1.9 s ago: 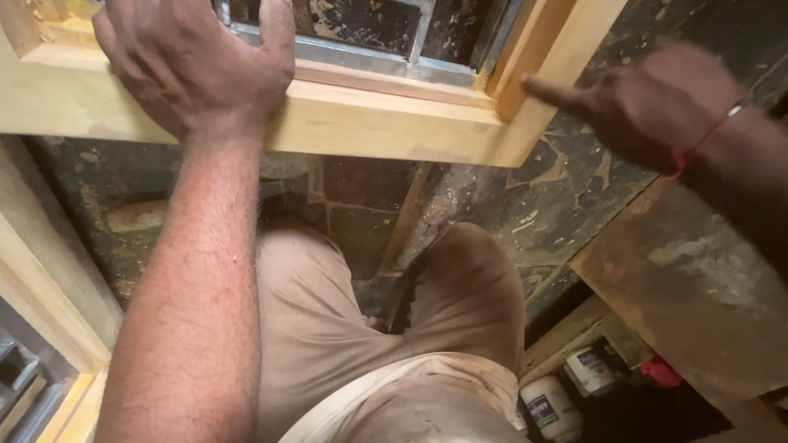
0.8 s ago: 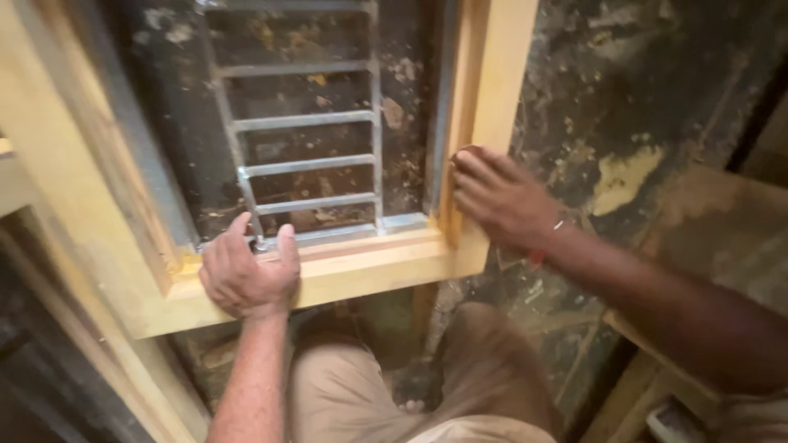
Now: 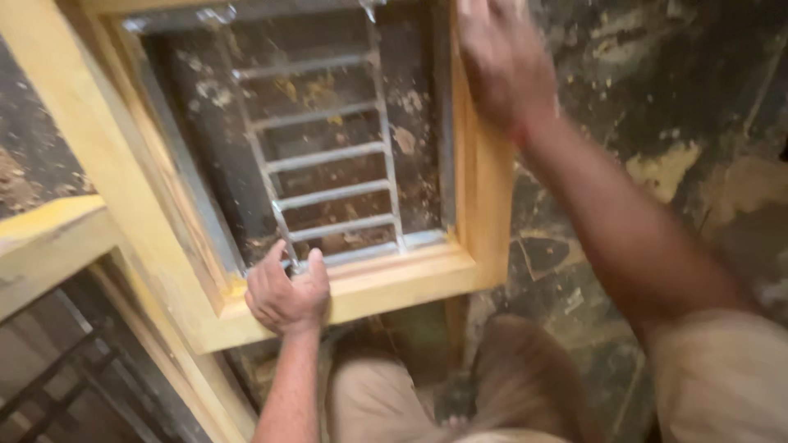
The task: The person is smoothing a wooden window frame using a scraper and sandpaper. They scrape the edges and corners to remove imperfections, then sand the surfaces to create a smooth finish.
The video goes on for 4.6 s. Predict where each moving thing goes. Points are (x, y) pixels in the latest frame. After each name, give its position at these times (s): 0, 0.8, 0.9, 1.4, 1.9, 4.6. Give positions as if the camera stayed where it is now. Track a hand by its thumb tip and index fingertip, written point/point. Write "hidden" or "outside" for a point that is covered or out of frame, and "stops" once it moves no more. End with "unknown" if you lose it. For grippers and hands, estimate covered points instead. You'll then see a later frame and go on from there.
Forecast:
small yellow wooden window frame with metal grille: (308, 141) (301, 129) (302, 126) (306, 126) (303, 126) (332, 170)
pink-backed piece of sandpaper: (490, 15) (493, 75) (489, 22) hidden hidden (475, 315)
left hand: (316, 253)/(282, 244) (312, 255)/(280, 246) (311, 255)/(279, 246) (308, 254)/(278, 244) (307, 257)/(277, 247) (342, 271)/(296, 253)
right hand: (469, 47)/(468, 45) (466, 68)/(470, 27) (464, 49)/(464, 18) (490, 19)/(485, 26) unknown

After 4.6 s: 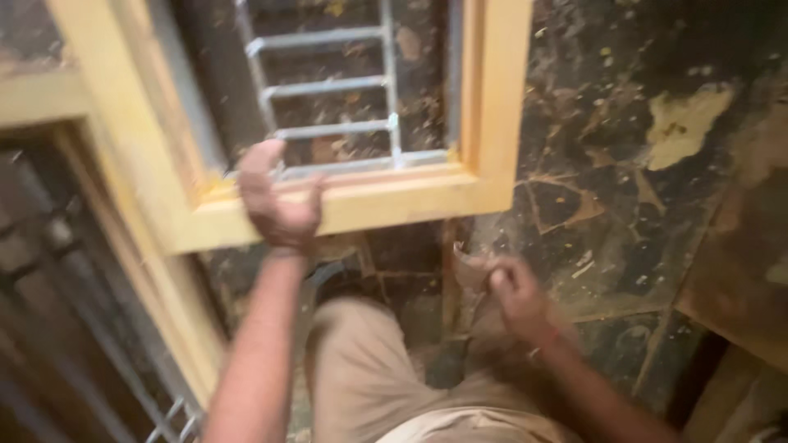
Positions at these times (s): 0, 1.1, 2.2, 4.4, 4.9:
small yellow wooden window frame with metal grille: (326, 55) hidden (372, 54) hidden hidden
pink-backed piece of sandpaper: (474, 262) (116, 15) outside (209, 246) (191, 138)
left hand: (331, 179)/(281, 150) (168, 43)/(126, 8) outside (230, 226)/(217, 207) (201, 147)/(204, 101)

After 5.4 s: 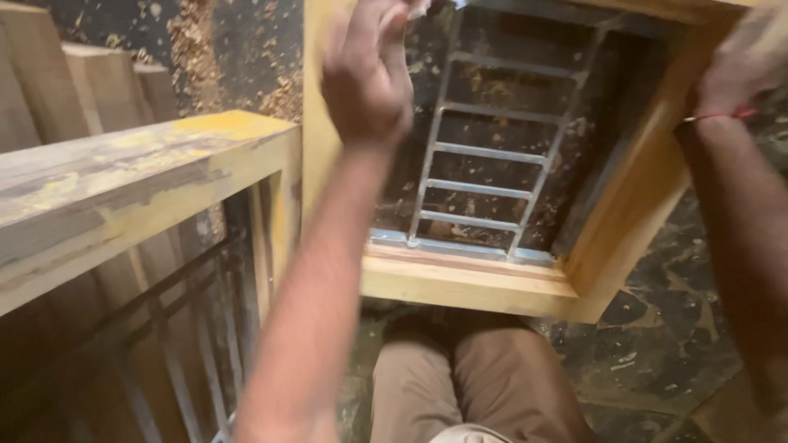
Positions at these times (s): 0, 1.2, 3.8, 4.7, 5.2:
small yellow wooden window frame with metal grille: hidden (495, 98) hidden hidden (507, 111)
pink-backed piece of sandpaper: (396, 12) hidden hidden hidden (326, 27)
metal scraper (chisel): hidden hidden hidden (429, 391) outside
left hand: (397, 40)/(400, 39) (362, 33)/(322, 28) unknown

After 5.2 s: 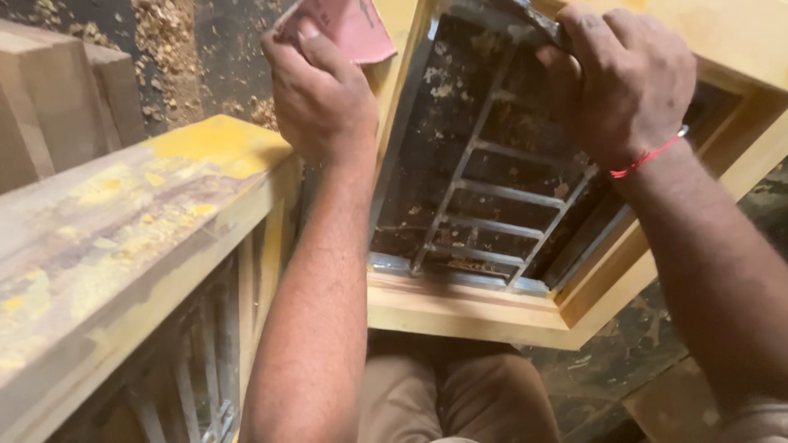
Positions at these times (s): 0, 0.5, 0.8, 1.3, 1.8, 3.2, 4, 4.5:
small yellow wooden window frame with metal grille: (536, 154) (525, 158) (521, 164) (516, 163) (516, 164) (490, 165) (531, 162) (532, 142)
pink-backed piece of sandpaper: (339, 27) (337, 34) (338, 35) (336, 37) (325, 39) (269, 41) (420, 72) outside
metal scraper (chisel): (544, 25) (505, 29) (501, 31) (511, 35) (493, 34) hidden hidden hidden
left hand: (304, 29)/(292, 29) (299, 39)/(291, 42) (302, 42)/(290, 42) (302, 45)/(291, 45) (290, 48)/(284, 47) (238, 45)/(228, 42) (362, 56)/(365, 66) (368, 52)/(369, 60)
right hand: (560, 59)/(579, 53) (514, 57)/(535, 46) (509, 61)/(531, 54) (504, 51)/(529, 44) (505, 72)/(523, 51) (671, 244)/(679, 244) (423, 96)/(424, 39) outside

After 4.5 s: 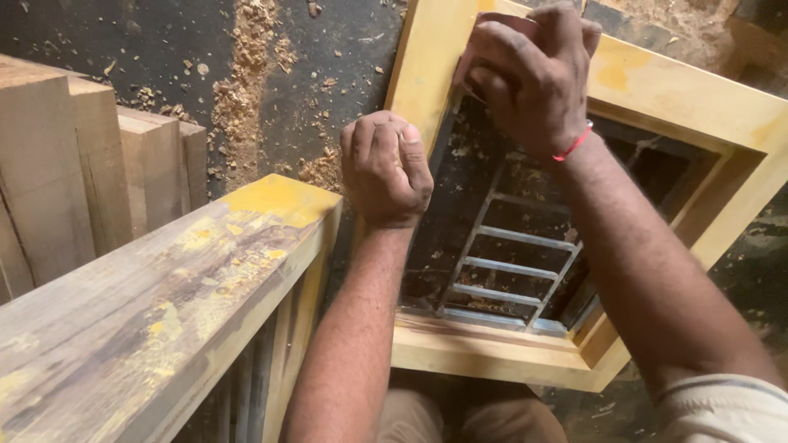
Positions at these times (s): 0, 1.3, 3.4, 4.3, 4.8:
small yellow wooden window frame with metal grille: (548, 197) (550, 200) (501, 213) (551, 203) (549, 202)
pink-backed piece of sandpaper: (499, 49) (492, 64) (684, 136) (579, 83) (453, 14)
left hand: (407, 126)/(405, 131) (405, 132)/(398, 139) (347, 134)/(334, 140) (396, 123)/(371, 95) (393, 122)/(370, 97)
right hand: (489, 70)/(490, 45) (460, 77)/(469, 62) (670, 118)/(656, 117) (522, 114)/(523, 60) (489, 87)/(453, 37)

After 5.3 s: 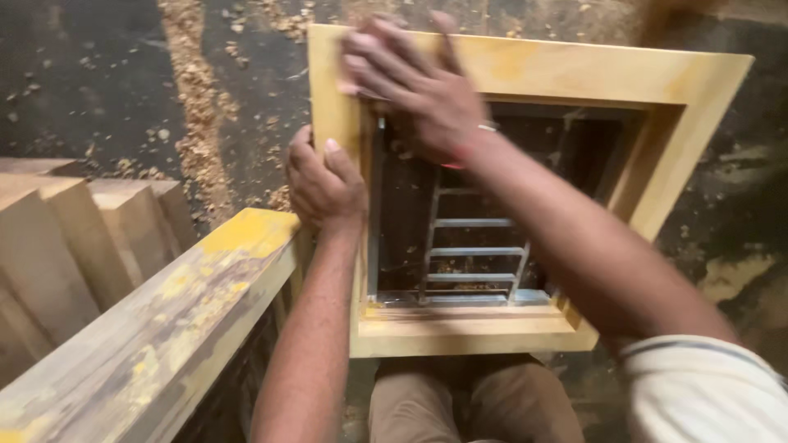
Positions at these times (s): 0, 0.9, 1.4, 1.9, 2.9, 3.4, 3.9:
small yellow wooden window frame with metal grille: (486, 194) (486, 190) (484, 195) (457, 201) (462, 193) (471, 189) (477, 191)
pink-backed piece of sandpaper: (376, 55) (370, 51) (409, 51) (577, 63) (484, 211) (501, 130) (445, 68)
left hand: (332, 141)/(307, 125) (322, 136)/(301, 124) (313, 139)/(299, 123) (286, 148)/(270, 132) (326, 135)/(278, 106) (505, 129)/(512, 120) (448, 81)/(453, 64)
right hand: (422, 86)/(355, 69) (403, 101)/(368, 57) (455, 94)/(398, 66) (550, 94)/(576, 48) (518, 215)/(506, 185) (668, 137)/(679, 131) (643, 143)/(632, 146)

